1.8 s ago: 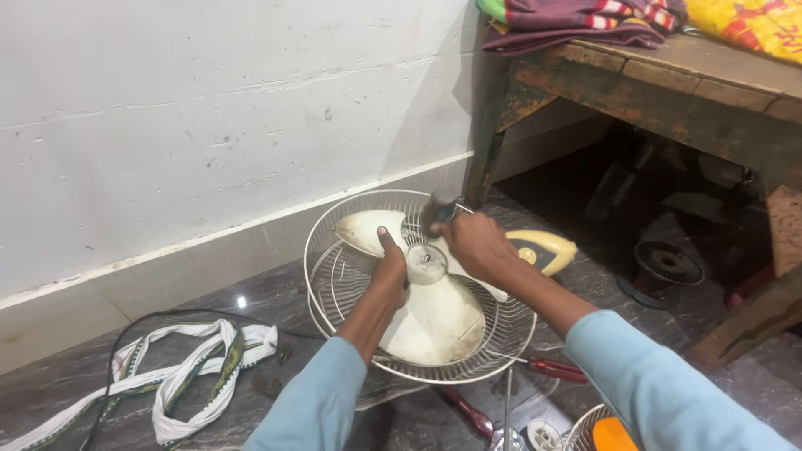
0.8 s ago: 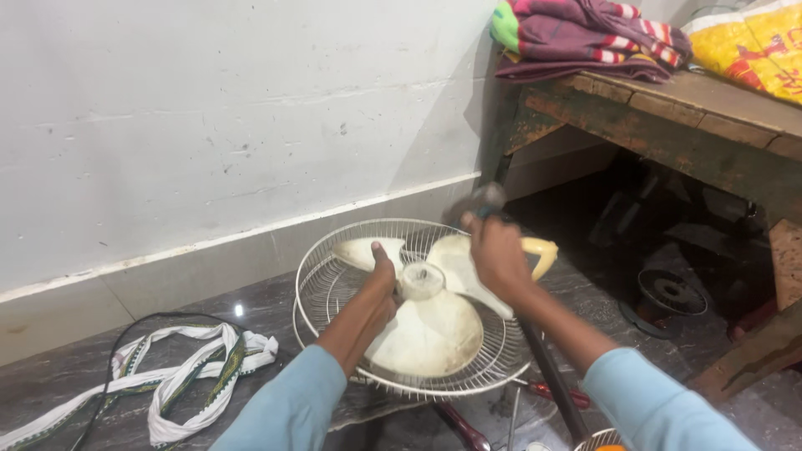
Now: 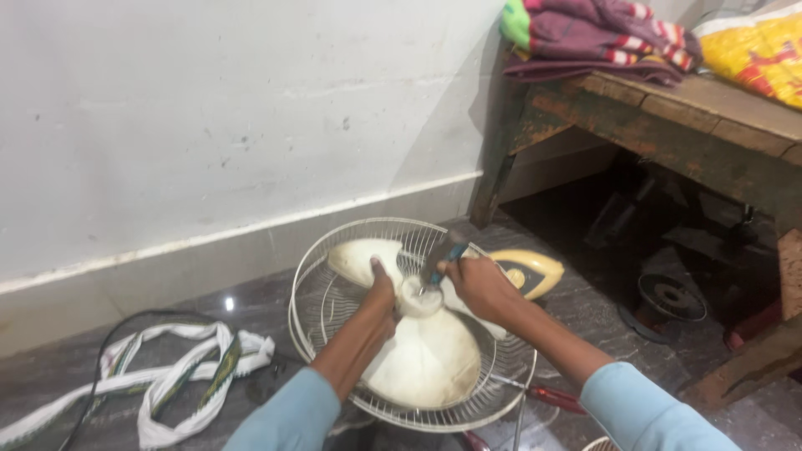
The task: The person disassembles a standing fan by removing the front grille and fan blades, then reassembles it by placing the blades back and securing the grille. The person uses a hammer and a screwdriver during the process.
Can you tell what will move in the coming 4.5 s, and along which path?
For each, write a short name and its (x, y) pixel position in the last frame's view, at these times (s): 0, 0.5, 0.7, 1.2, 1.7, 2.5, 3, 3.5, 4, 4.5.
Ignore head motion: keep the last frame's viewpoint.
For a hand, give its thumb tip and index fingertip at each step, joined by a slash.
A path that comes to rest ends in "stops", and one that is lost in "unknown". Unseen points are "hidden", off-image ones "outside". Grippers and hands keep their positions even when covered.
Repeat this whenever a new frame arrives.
hammer with dark handle: (447, 257) (425, 264) (464, 195) (482, 190) (496, 200) (459, 255) (459, 264) (523, 274) (532, 398) (512, 419)
white three-blade fan propeller: (420, 297) (426, 297) (421, 281) (423, 286) (428, 286) (437, 298) (428, 301) (413, 307) (417, 307) (410, 306)
fan body with white wire grille: (414, 323) (420, 317) (418, 307) (420, 314) (429, 314) (432, 323) (421, 328) (403, 332) stops
left hand: (373, 249)/(406, 279) (382, 244)/(404, 274) (376, 242)/(398, 274) (377, 249)/(401, 283) (383, 250)/(414, 283) (393, 250)/(410, 287) (385, 253)/(409, 281) (384, 272)/(397, 301) (401, 287)/(406, 303) (394, 284)/(397, 300)
right hand: (453, 266)/(459, 273) (432, 259)/(453, 271) (458, 208)/(467, 225) (472, 214)/(484, 233) (489, 220)/(499, 248) (466, 250)/(487, 277) (463, 258)/(472, 291) (515, 270)/(522, 298) (525, 349)/(521, 358) (510, 326)/(514, 349)

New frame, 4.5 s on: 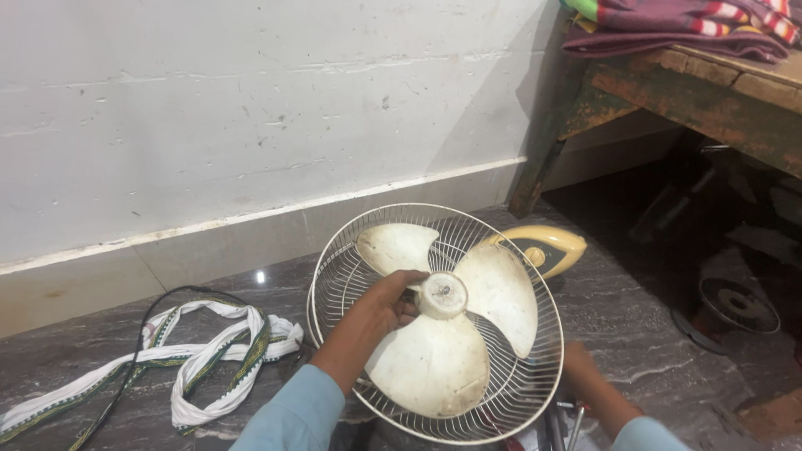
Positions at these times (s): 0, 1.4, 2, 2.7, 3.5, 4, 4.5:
white three-blade fan propeller: (442, 296) (437, 283) (433, 282) (431, 280) (437, 280) stops
left hand: (426, 273)/(428, 289) (417, 296)/(418, 299) (403, 290)/(414, 290) (388, 275)/(401, 277) (390, 268)/(404, 274) (397, 267)/(410, 274) (395, 263)/(411, 270)
right hand: (546, 322)/(548, 346) (435, 325)/(458, 284) (412, 306)/(449, 270) (411, 306)/(449, 268) (437, 303)/(449, 259) (439, 303)/(447, 264) (439, 303)/(444, 271)

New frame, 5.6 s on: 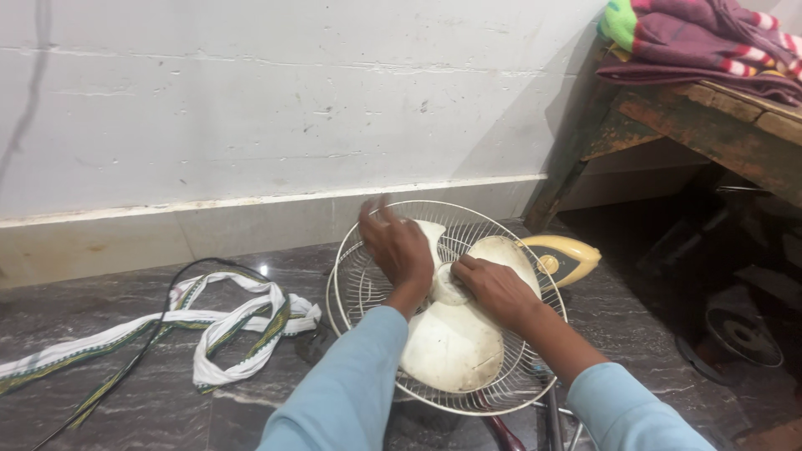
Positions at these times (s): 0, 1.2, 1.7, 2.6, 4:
white three-blade fan propeller: (451, 284) (446, 285) (444, 280) (451, 282) (480, 331)
fan body with white wire grille: (447, 308) (447, 308) (447, 308) (447, 308) (488, 341)
left hand: (402, 221)/(387, 203) (425, 271)/(420, 274) (422, 286)/(419, 279) (453, 265)/(452, 250) (524, 326)/(523, 312)
right hand: (459, 284)/(462, 277) (457, 285)/(455, 276) (459, 285)/(454, 275) (480, 296)/(479, 276) (618, 425)/(604, 379)

